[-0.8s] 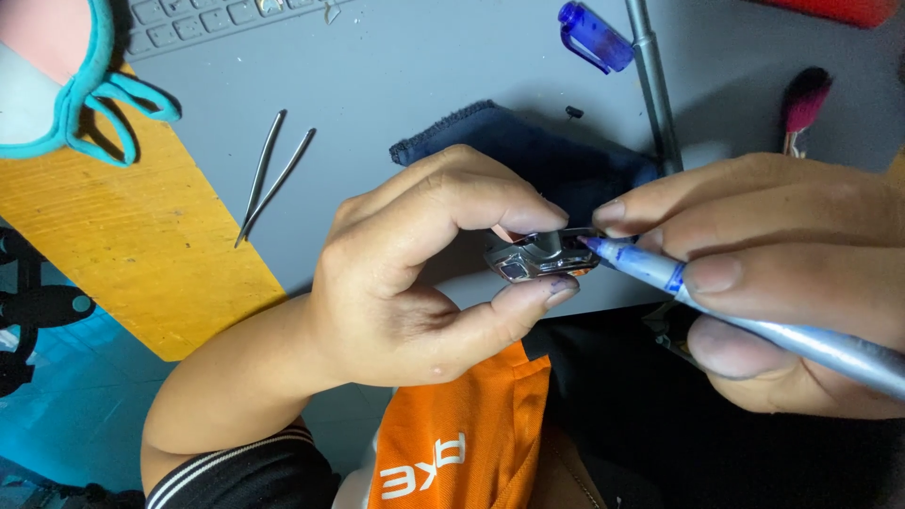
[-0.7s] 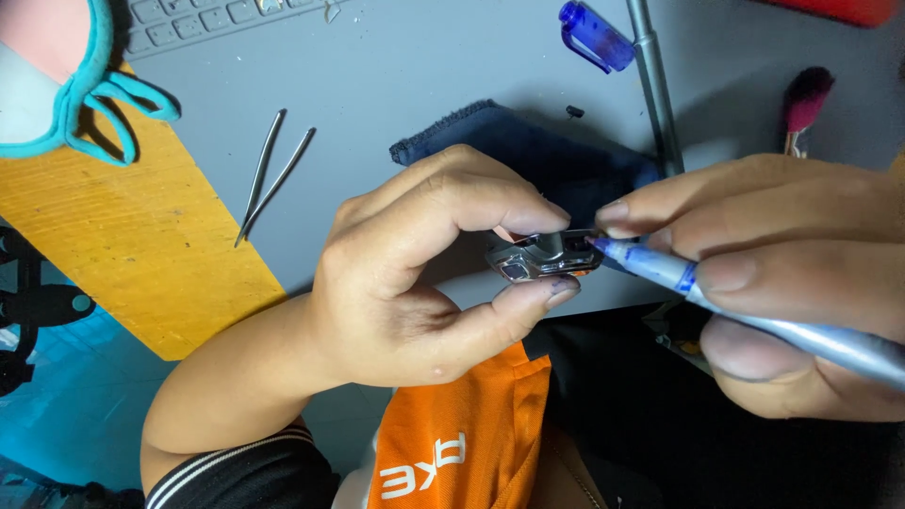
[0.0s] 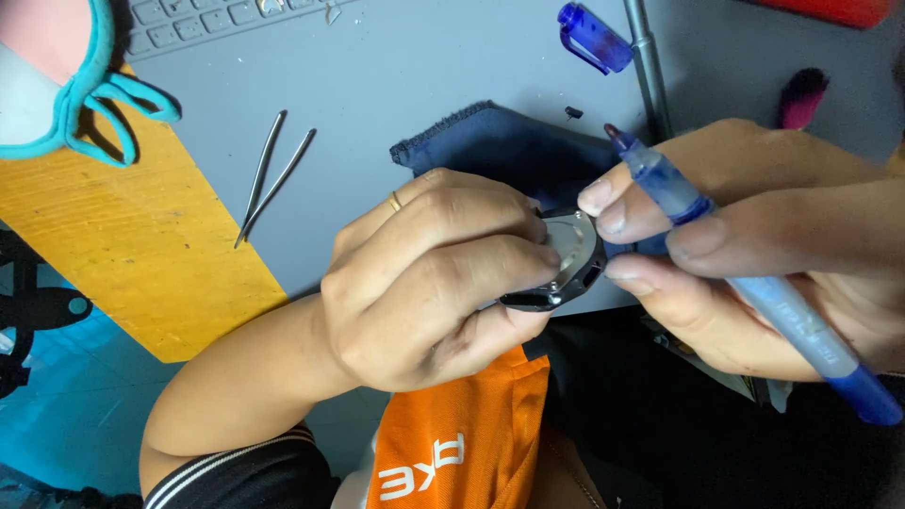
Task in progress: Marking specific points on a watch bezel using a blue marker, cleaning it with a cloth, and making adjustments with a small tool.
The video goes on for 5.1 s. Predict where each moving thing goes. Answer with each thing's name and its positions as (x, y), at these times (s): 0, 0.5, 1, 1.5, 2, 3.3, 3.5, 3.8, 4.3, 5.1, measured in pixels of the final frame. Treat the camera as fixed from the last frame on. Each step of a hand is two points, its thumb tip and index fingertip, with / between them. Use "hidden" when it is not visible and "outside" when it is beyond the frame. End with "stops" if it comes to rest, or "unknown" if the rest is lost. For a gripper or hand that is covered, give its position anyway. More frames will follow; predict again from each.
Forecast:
black watch case with silver back: (554, 262) (554, 262) (551, 261) (546, 259) (563, 232) (563, 231) (567, 234) (565, 231) (559, 230) (556, 232)
blue and silver marker: (749, 271) (792, 265) (732, 265) (732, 268) (711, 307) (752, 310) (750, 324) (725, 333) (696, 331) (694, 326)
left hand: (543, 307)/(545, 254) (544, 308)/(545, 250) (561, 291)/(541, 244) (555, 292)/(551, 251) (526, 285)/(549, 237) (524, 247)/(542, 229) (529, 246)/(548, 232) (534, 247)/(555, 227) (529, 246)/(549, 225) (524, 251)/(553, 226)
right hand: (618, 262)/(673, 223) (732, 274)/(718, 217) (620, 269)/(665, 214) (613, 273)/(661, 228) (580, 261)/(661, 304) (697, 332)/(694, 307) (688, 340)/(672, 294) (630, 329)/(623, 285) (607, 329)/(610, 293) (616, 324)/(614, 286)

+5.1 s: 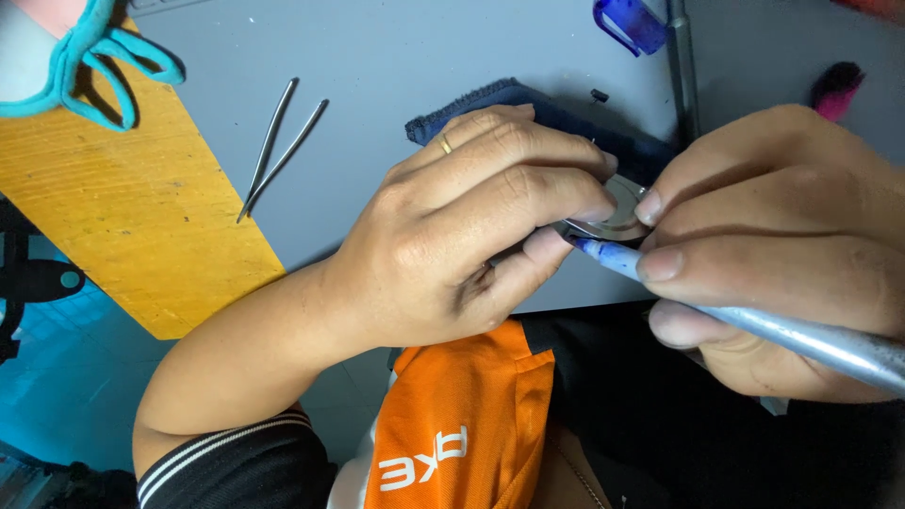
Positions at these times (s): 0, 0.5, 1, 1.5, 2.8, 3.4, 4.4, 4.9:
black watch case with silver back: (605, 209) (604, 213) (610, 222) (624, 331) (613, 309) (604, 287) (602, 274) (588, 271)
blue and silver marker: (756, 315) (760, 313) (801, 348) outside outside (904, 443) (883, 416) (865, 405)
left hand: (574, 226)/(602, 202) (568, 229)/(601, 202) (581, 240)/(618, 195) (601, 336)/(637, 290) (598, 317)/(627, 274) (591, 301)/(622, 257) (582, 301)/(612, 248) (579, 301)/(604, 244)
right hand: (665, 312)/(664, 270) (668, 307)/(661, 271) (650, 299)/(681, 298) (752, 441)/(721, 359) (731, 388)/(734, 344) (699, 345)/(698, 319) (735, 360)/(720, 317) (725, 329)/(724, 312)

